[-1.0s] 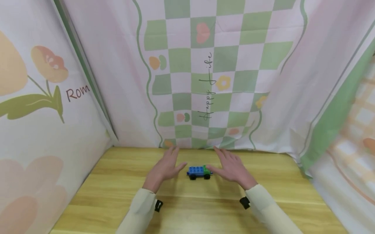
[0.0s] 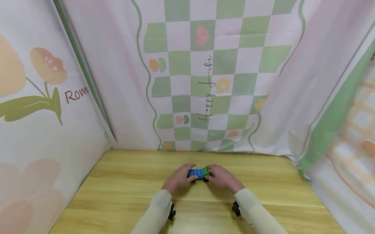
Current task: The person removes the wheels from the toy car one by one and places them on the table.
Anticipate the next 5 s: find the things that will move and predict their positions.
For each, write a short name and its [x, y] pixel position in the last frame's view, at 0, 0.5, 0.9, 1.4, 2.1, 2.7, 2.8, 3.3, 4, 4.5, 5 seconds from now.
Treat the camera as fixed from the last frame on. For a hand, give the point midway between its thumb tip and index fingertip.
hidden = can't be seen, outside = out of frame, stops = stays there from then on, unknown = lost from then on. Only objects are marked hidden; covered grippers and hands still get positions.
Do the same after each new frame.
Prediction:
blue and green toy car: [199, 174] [200, 173] [202, 161] [203, 160] [203, 160] [202, 155] stops
black toy wheel: [206, 180] [206, 180] [209, 166] [211, 165] [214, 165] [212, 158] [212, 156] [212, 158] stops
left hand: [204, 170] [204, 171] [206, 159] [213, 159] [217, 158] [212, 154] [212, 154] [212, 154] [213, 151] [216, 152] [216, 154]
right hand: [213, 172] [214, 171] [215, 158] [216, 156] [218, 155] [220, 156] [219, 157] [218, 158] [218, 158] [220, 158] [221, 161]

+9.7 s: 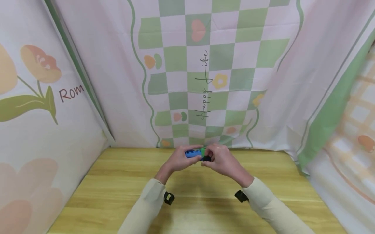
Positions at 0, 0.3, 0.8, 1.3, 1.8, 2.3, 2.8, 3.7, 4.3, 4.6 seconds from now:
black toy wheel: [207, 159] [206, 159] [207, 158] [207, 159] [207, 158] [206, 158] [207, 157] [206, 151] [213, 153] [220, 151]
left hand: [210, 152] [210, 152] [210, 151] [210, 154] [210, 153] [210, 153] [210, 153] [209, 145] [205, 145] [206, 146]
right hand: [211, 161] [211, 162] [212, 159] [212, 161] [212, 162] [211, 161] [211, 160] [212, 154] [219, 155] [227, 152]

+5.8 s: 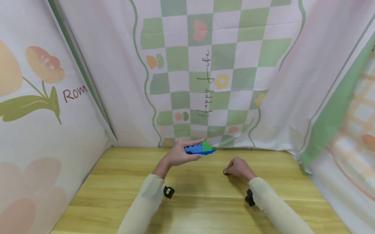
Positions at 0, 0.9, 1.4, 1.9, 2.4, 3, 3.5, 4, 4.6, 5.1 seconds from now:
left hand: [211, 147] [211, 148] [211, 147] [211, 147] [211, 144] [211, 142] stops
right hand: [235, 172] [235, 171] [224, 158] [216, 149] [216, 148] [215, 148] [214, 148] [213, 147] [219, 147] [220, 146]

